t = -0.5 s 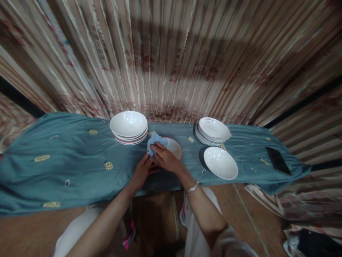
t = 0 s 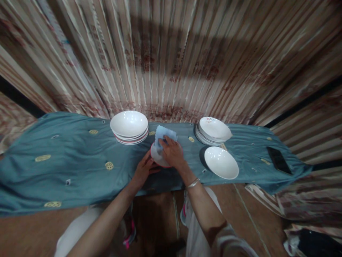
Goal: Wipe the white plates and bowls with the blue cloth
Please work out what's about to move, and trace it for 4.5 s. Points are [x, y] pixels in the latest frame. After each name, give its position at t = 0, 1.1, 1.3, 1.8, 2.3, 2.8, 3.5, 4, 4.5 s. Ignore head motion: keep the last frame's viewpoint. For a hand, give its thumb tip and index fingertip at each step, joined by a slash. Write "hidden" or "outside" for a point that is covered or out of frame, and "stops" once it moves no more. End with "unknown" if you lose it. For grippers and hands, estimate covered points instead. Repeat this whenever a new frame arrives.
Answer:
light blue cloth: [165, 136] [167, 155] [161, 154] [160, 144] [169, 149] [163, 158] [151, 143] [165, 141] [179, 149]
right hand: [163, 149]/[159, 140] [170, 160]/[170, 163] [165, 160]/[161, 163] [162, 152]/[158, 151] [174, 154]/[174, 157] [166, 164]/[165, 168] [154, 153]/[149, 145] [170, 146]/[167, 138] [183, 155]/[180, 150]

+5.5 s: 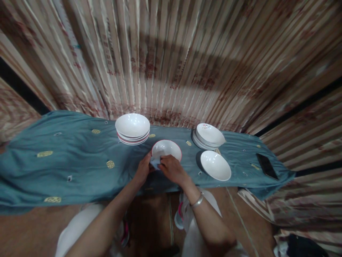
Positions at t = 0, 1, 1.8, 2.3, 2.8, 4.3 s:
light blue cloth: [156, 161] [163, 154] [151, 149] [161, 146] [168, 154] [173, 155]
left hand: [152, 153]/[155, 152] [157, 157]/[155, 150] [155, 157]/[155, 157] [155, 155]/[154, 149] [156, 155]/[154, 149] [162, 157]/[158, 150]
right hand: [158, 165]/[160, 169] [167, 157]/[168, 158] [157, 156]/[153, 152] [168, 150]/[165, 145] [175, 157]/[174, 159] [174, 160]/[170, 160]

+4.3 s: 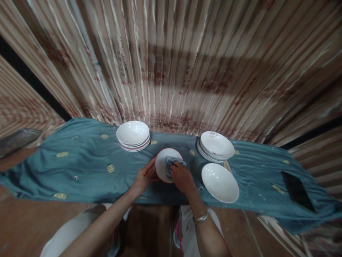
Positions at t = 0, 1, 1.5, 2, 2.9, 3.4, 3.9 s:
light blue cloth: [172, 164] [161, 155] [173, 158] [162, 169] [173, 159] [164, 169] [162, 159]
right hand: [172, 170]/[169, 169] [161, 168]/[158, 157] [172, 168]/[170, 163] [166, 176]/[160, 175] [173, 168]/[169, 165] [167, 175]/[163, 178] [163, 167]/[158, 157]

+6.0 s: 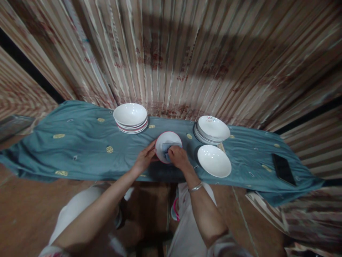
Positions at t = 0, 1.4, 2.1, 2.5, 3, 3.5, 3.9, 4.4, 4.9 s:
light blue cloth: [168, 150] [163, 136] [175, 143] [176, 150] [166, 165] [158, 157] [161, 146] [163, 142] [169, 141]
left hand: [159, 149]/[158, 140] [158, 149]/[159, 141] [158, 149]/[157, 140] [158, 148]/[156, 139] [157, 147]/[157, 140] [155, 146]/[160, 142] [162, 155]/[162, 143] [164, 158]/[161, 142] [164, 159]/[162, 141]
right hand: [170, 151]/[168, 153] [165, 144]/[161, 135] [180, 148]/[176, 145] [181, 156]/[178, 157] [169, 163]/[167, 162] [158, 153]/[157, 152] [161, 145]/[160, 142] [164, 142]/[163, 137] [170, 145]/[169, 139]

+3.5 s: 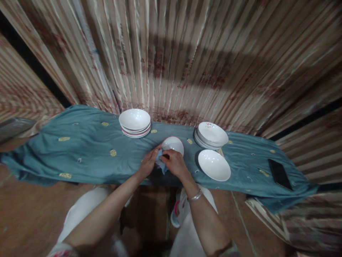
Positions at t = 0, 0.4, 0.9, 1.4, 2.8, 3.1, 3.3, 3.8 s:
light blue cloth: [160, 161] [163, 149] [166, 146] [171, 146] [173, 144] [178, 147] [178, 151] [170, 162]
left hand: [158, 150]/[163, 146] [165, 158]/[165, 147] stops
right hand: [161, 157]/[160, 155] [164, 149]/[163, 146] [167, 146]/[165, 141] [172, 149]/[171, 143] [173, 150]/[173, 141] [181, 154]/[178, 150] [181, 160]/[177, 157] [171, 165]/[166, 164]

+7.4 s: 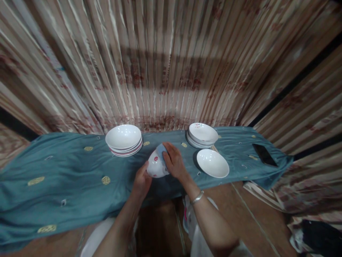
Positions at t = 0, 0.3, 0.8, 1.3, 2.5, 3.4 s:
light blue cloth: [162, 153] [151, 163] [161, 154] [166, 153] [156, 169] [151, 163]
left hand: [149, 160]/[152, 153] [149, 161]/[152, 157] [148, 158]/[153, 154] [143, 161]/[148, 156] [141, 164]/[145, 157] [144, 162]/[149, 157]
right hand: [165, 153]/[162, 144] [154, 164]/[150, 152] [162, 155]/[158, 146] [167, 150]/[164, 146] [157, 180]/[162, 162] [155, 176]/[149, 164]

